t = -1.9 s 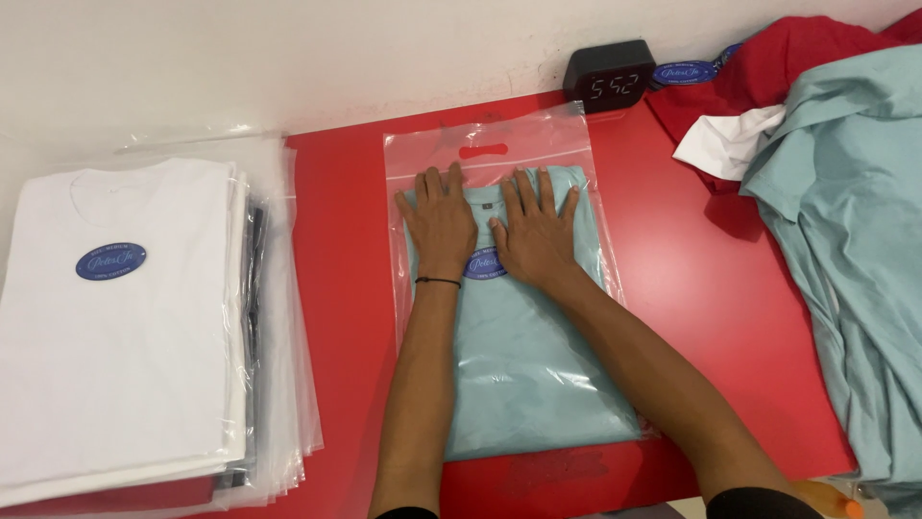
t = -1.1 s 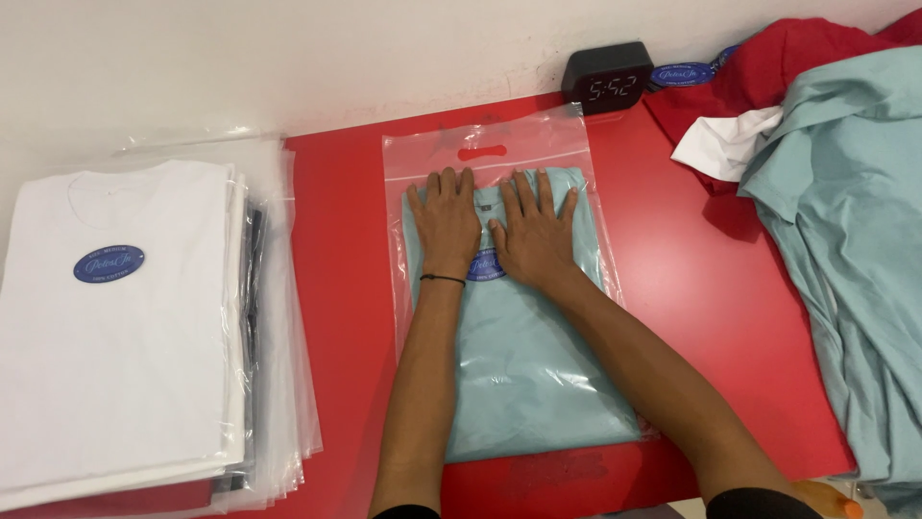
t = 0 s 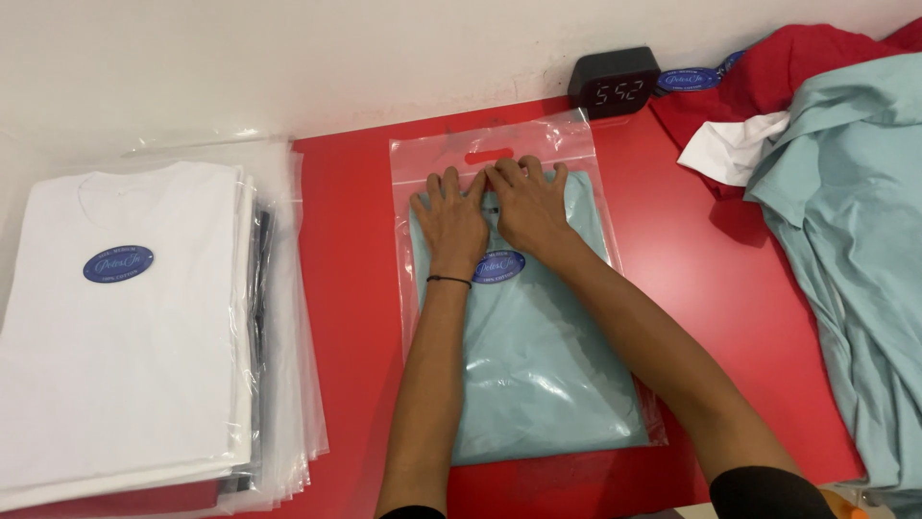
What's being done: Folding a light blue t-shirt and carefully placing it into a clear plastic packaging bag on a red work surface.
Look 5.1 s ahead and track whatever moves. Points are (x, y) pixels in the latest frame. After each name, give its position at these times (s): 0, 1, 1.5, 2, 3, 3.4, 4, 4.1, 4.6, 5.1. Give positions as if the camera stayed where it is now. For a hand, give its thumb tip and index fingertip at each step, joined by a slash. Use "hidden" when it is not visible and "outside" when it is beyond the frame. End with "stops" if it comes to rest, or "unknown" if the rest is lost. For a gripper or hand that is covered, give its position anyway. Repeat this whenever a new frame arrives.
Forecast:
right hand: (510, 199)/(490, 172) (507, 197)/(496, 176) (510, 194)/(501, 171) (515, 197)/(508, 171) (508, 201)/(520, 171) (508, 198)/(521, 169) (517, 194)/(530, 167) (525, 189)/(535, 166) (539, 187)/(556, 162) (539, 189)/(571, 163)

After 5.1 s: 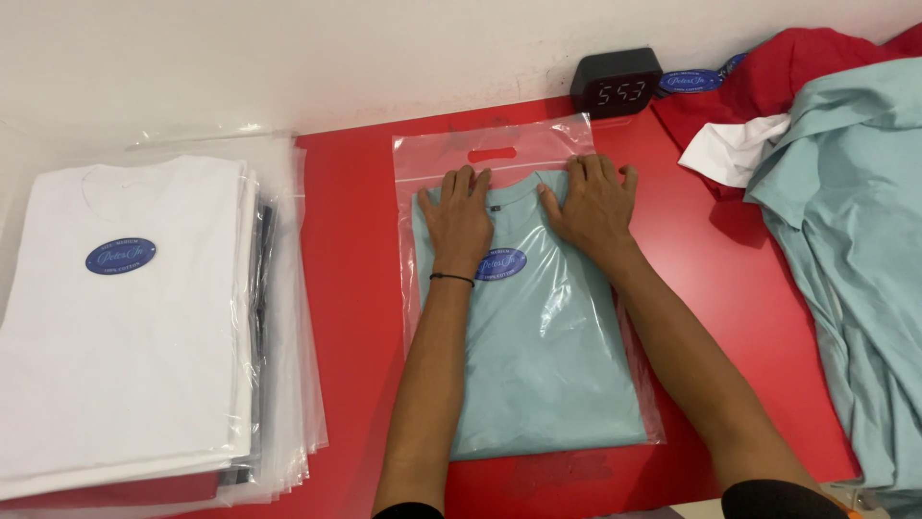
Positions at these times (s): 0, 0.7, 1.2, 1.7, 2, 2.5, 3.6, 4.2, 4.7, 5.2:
left hand: (472, 199)/(487, 174) (469, 197)/(486, 173) (470, 197)/(485, 172) (471, 197)/(486, 172) (471, 196)/(487, 172) (471, 197)/(487, 172) (470, 200)/(428, 176) (471, 195)/(474, 164) (479, 196)/(483, 173) (452, 202)/(454, 178)
right hand: (541, 188)/(573, 162) (542, 187)/(567, 160) (533, 189)/(550, 161) (517, 193)/(528, 166) (536, 189)/(549, 164) (548, 183)/(562, 160) (552, 185)/(576, 163) (503, 190)/(493, 173) (511, 195)/(497, 176) (541, 189)/(530, 177)

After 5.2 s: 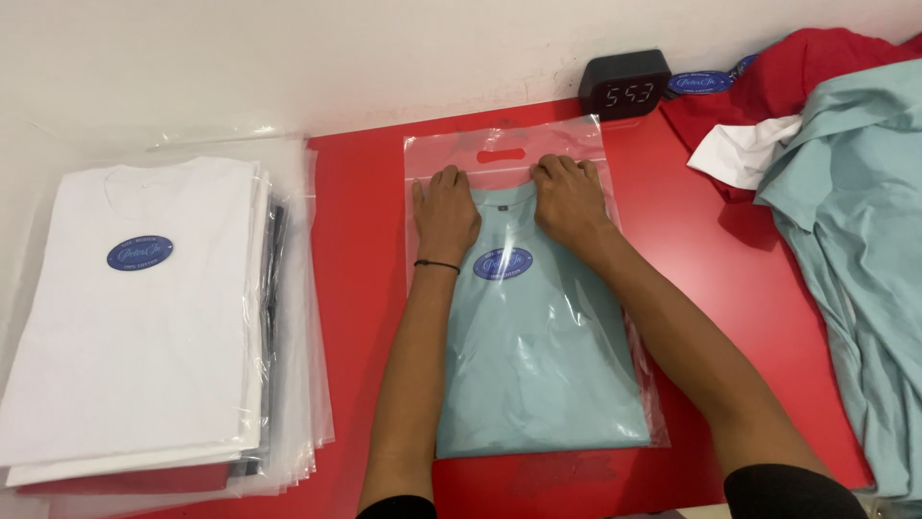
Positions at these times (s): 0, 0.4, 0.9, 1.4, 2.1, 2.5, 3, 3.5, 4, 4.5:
left hand: (459, 202)/(462, 179) (432, 209)/(432, 182) (426, 211)/(424, 181) (412, 207)/(414, 183) (407, 205)/(409, 184) stops
right hand: (548, 189)/(538, 177) (561, 190)/(550, 174) (582, 188)/(566, 169) (598, 186)/(582, 166) (606, 185)/(589, 165) (602, 189)/(591, 164) (602, 188)/(593, 162) stops

